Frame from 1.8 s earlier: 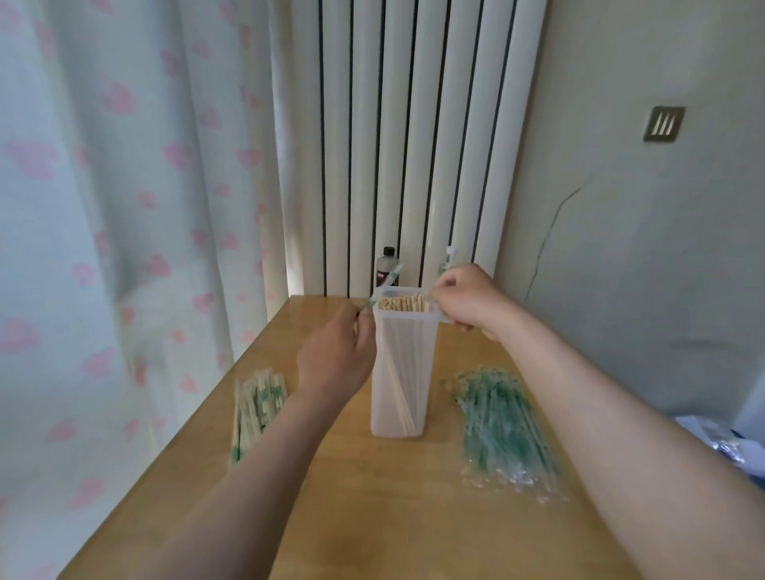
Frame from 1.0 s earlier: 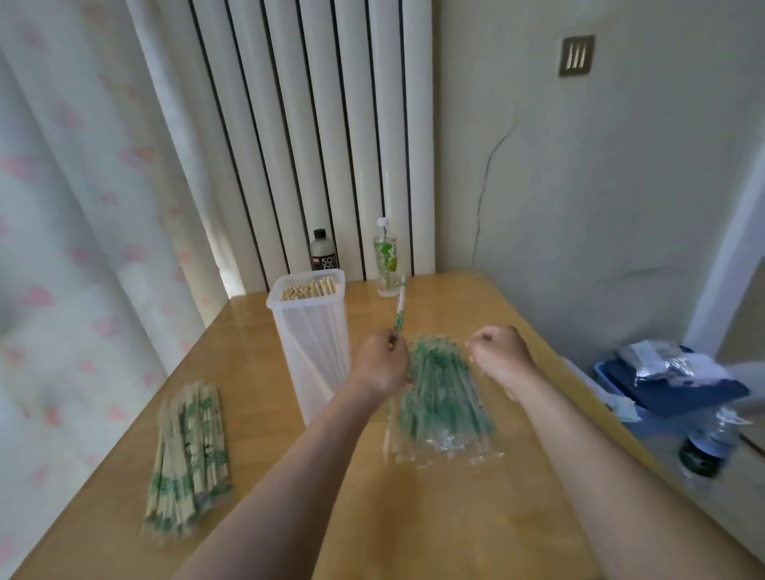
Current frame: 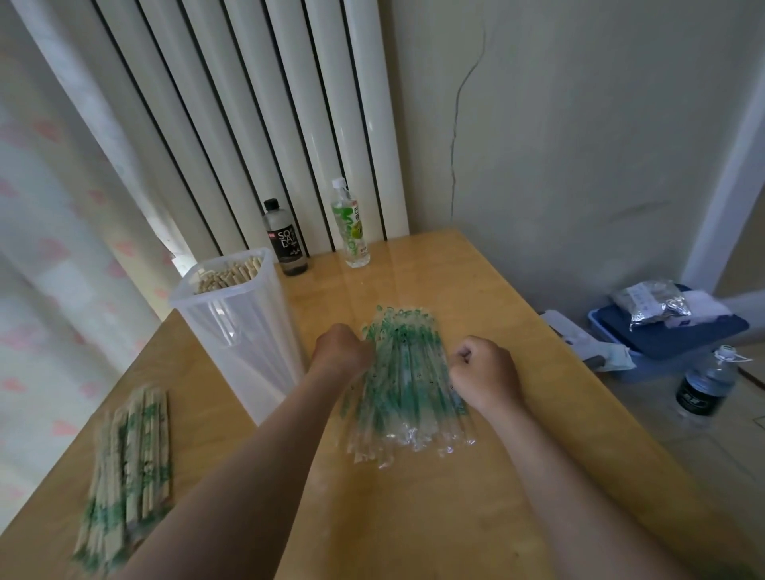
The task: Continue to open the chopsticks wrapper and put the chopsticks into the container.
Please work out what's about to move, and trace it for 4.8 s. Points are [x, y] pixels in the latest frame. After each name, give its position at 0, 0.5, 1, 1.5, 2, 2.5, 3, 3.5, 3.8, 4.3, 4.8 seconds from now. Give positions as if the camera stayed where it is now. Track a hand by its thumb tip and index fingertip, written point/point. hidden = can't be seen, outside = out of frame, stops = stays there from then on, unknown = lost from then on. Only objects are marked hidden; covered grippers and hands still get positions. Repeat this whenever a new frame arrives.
clear green-printed chopstick wrapper: hidden hidden hidden hidden hidden hidden hidden hidden [123, 467] [160, 445] [198, 430]
pair of wooden chopsticks: hidden hidden hidden hidden hidden hidden hidden hidden [123, 467] [160, 445] [198, 430]
left hand: [363, 345]/[357, 355] [352, 362]/[354, 368] [359, 346]/[357, 367] [378, 336]/[367, 367] [376, 337]/[359, 370] [374, 334]/[364, 328] [229, 429]/[235, 432] [119, 501]/[121, 476] [119, 503]/[127, 478] [112, 503]/[113, 487] [184, 450]/[180, 418]
right hand: [462, 360]/[461, 372] [461, 360]/[461, 371] [461, 361]/[462, 372] [459, 358]/[458, 370] [457, 356]/[458, 368] [434, 333]/[426, 346] [256, 405]/[259, 423] [128, 508]/[155, 509] [152, 491]/[166, 498] [205, 462]/[191, 468] [274, 418]/[257, 422]

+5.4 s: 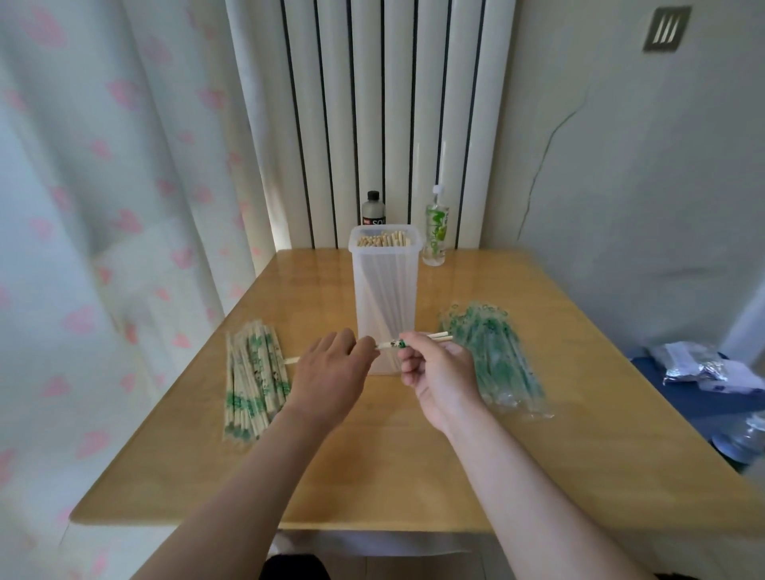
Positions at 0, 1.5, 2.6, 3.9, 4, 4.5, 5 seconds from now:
clear green-printed chopstick wrapper: [368, 348] [342, 342] [345, 224] [465, 313] [465, 317] [467, 345] [464, 348]
pair of wooden chopsticks: [373, 347] [496, 340] [441, 169] hidden hidden hidden hidden
left hand: [369, 348]/[356, 351] [383, 313]/[370, 320] [342, 214]/[346, 248] [469, 303]/[466, 300] [467, 309]/[459, 302] [469, 323]/[473, 326] [464, 319]/[466, 327]
right hand: [401, 339]/[400, 341] [542, 337]/[527, 340] [467, 119]/[457, 154] [546, 328]/[543, 345] [551, 348]/[550, 364] [547, 351]/[557, 363] [547, 350]/[558, 363]

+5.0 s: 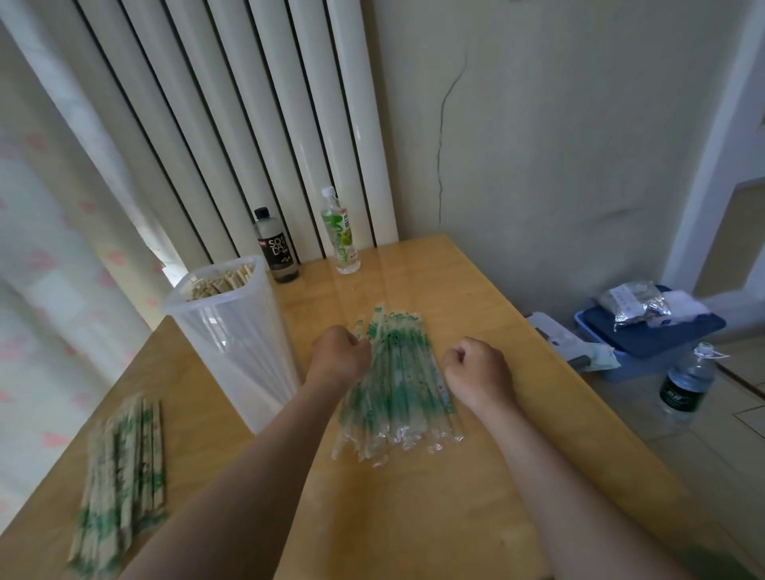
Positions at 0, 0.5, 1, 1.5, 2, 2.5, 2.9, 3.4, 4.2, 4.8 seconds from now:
clear green-printed chopstick wrapper: hidden hidden hidden [99, 477] [127, 475] [124, 494] [164, 472] [223, 440] [239, 430] [242, 425]
pair of wooden chopsticks: hidden hidden hidden [121, 467] [145, 466] [141, 485] [178, 464] [235, 432] [265, 415] [283, 400]
left hand: [358, 341]/[357, 353] [327, 372]/[316, 390] [120, 483]/[121, 479] [101, 505]/[116, 491] [99, 505]/[113, 493] [123, 510]/[121, 469] [199, 451]/[186, 468] [244, 433]/[227, 447] [255, 429]/[247, 427] [271, 410]/[262, 411]
right hand: [456, 354]/[466, 369] [362, 360]/[378, 381] [172, 469]/[174, 491] [107, 515]/[133, 520] [155, 501]/[151, 484] [175, 498]/[159, 486] [212, 444]/[206, 431] [270, 405]/[268, 401] [291, 391]/[292, 395] [290, 389]/[292, 397]

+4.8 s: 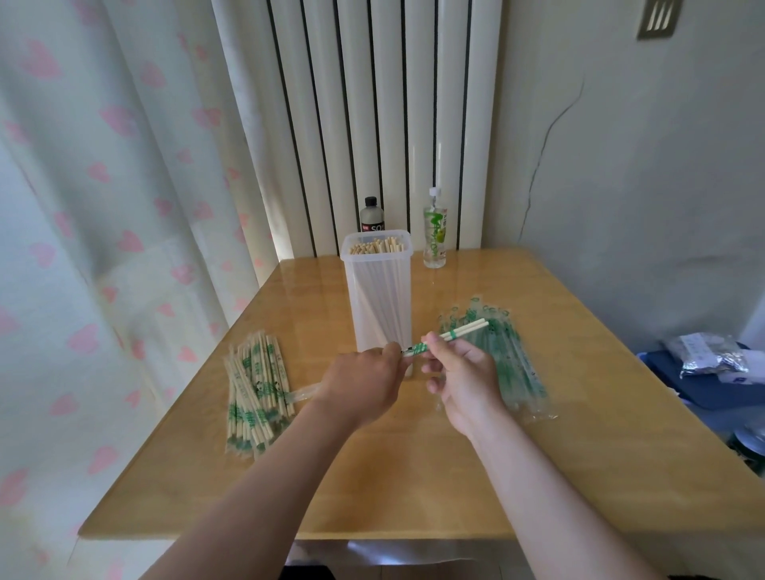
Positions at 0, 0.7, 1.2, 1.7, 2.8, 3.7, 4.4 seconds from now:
clear green-printed chopstick wrapper: [380, 362] [386, 359] [371, 351] [346, 327] [316, 241] [460, 297] [474, 342]
pair of wooden chopsticks: [409, 352] [441, 342] [475, 338] [498, 337] [382, 289] hidden hidden
left hand: [409, 354]/[392, 356] [417, 354]/[397, 357] [412, 348]/[395, 343] [384, 311]/[362, 326] [322, 227]/[335, 244] [464, 289]/[466, 298] [490, 321]/[475, 318]
right hand: [423, 341]/[422, 349] [444, 335]/[441, 343] [514, 322]/[499, 329] [537, 319]/[524, 328] [369, 211]/[381, 228] [524, 257]/[512, 270] [546, 347]/[541, 356]

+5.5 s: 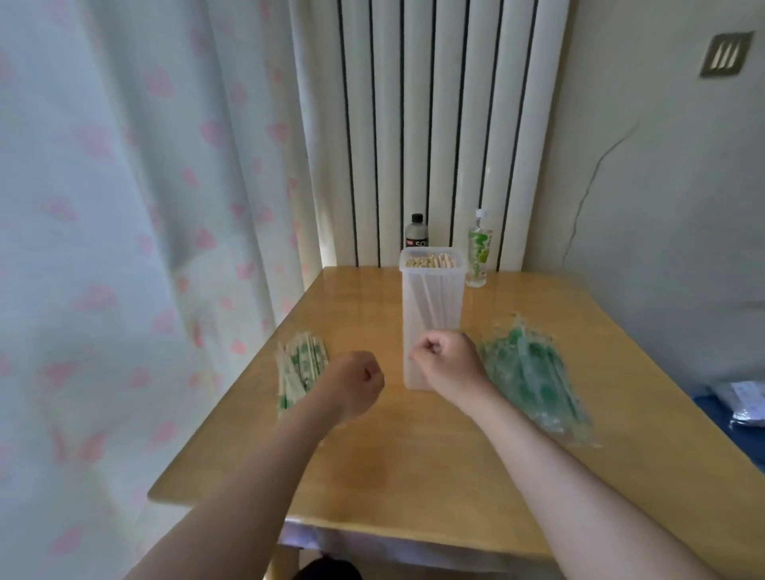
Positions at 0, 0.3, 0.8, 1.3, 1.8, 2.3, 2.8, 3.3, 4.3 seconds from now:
clear green-printed chopstick wrapper: hidden hidden [302, 394] [315, 397] [365, 380] [429, 375] [440, 376] [433, 383] [441, 365]
pair of wooden chopsticks: hidden hidden [308, 394] [319, 398] [369, 380] [441, 371] [477, 364] [483, 372] [599, 370]
left hand: [376, 371]/[375, 382] [306, 395]/[311, 392] [304, 404]/[312, 381] [316, 399]/[309, 398] [372, 377]/[363, 390] [441, 374]/[423, 386] [459, 372]/[439, 386] [482, 375]/[471, 369] [461, 350]/[450, 370]
right hand: [419, 353]/[419, 370] [339, 397]/[340, 408] [327, 417]/[332, 425] [362, 397]/[361, 404] [407, 355]/[401, 353] [475, 354]/[473, 356] [484, 359]/[483, 361] [520, 353]/[511, 354] [656, 366]/[644, 370]

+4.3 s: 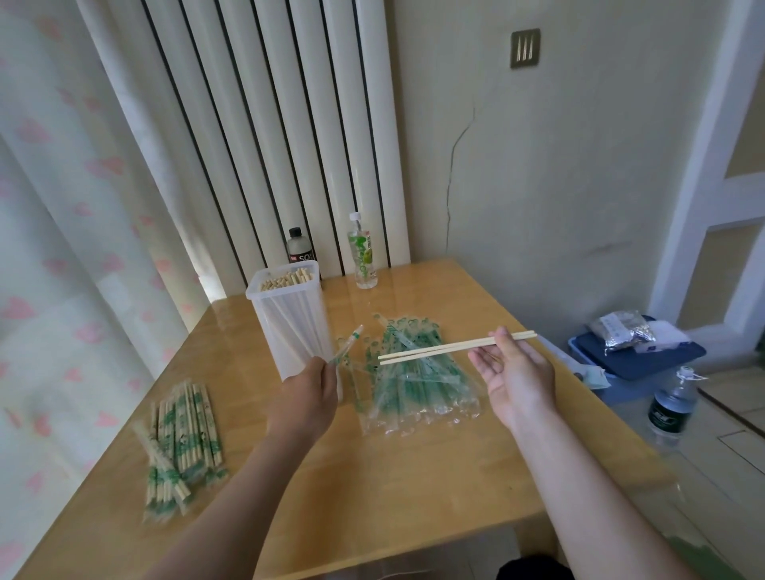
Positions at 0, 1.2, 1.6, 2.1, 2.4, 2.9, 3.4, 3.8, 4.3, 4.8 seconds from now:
clear green-printed chopstick wrapper: [313, 383] [243, 390] [248, 394] [330, 384] [375, 379] [381, 372] hidden hidden hidden hidden
pair of wooden chopsticks: [458, 347] [292, 331] [294, 335] hidden hidden hidden hidden hidden hidden hidden
left hand: [330, 362]/[324, 385] [270, 356]/[261, 379] [275, 361]/[265, 384] [335, 365]/[347, 378] [367, 352]/[367, 359] [387, 331]/[378, 340] [387, 347]/[369, 362] [402, 341]/[402, 349] [389, 338]/[384, 355] [382, 350]/[377, 357]
right hand: [495, 332]/[487, 338] [277, 268]/[294, 275] [299, 258]/[278, 270] [399, 268]/[378, 271] [447, 327]/[438, 336] [426, 343]/[420, 354] [434, 332]/[446, 361] [411, 338]/[418, 351] [412, 336]/[414, 320] [422, 347]/[427, 329]

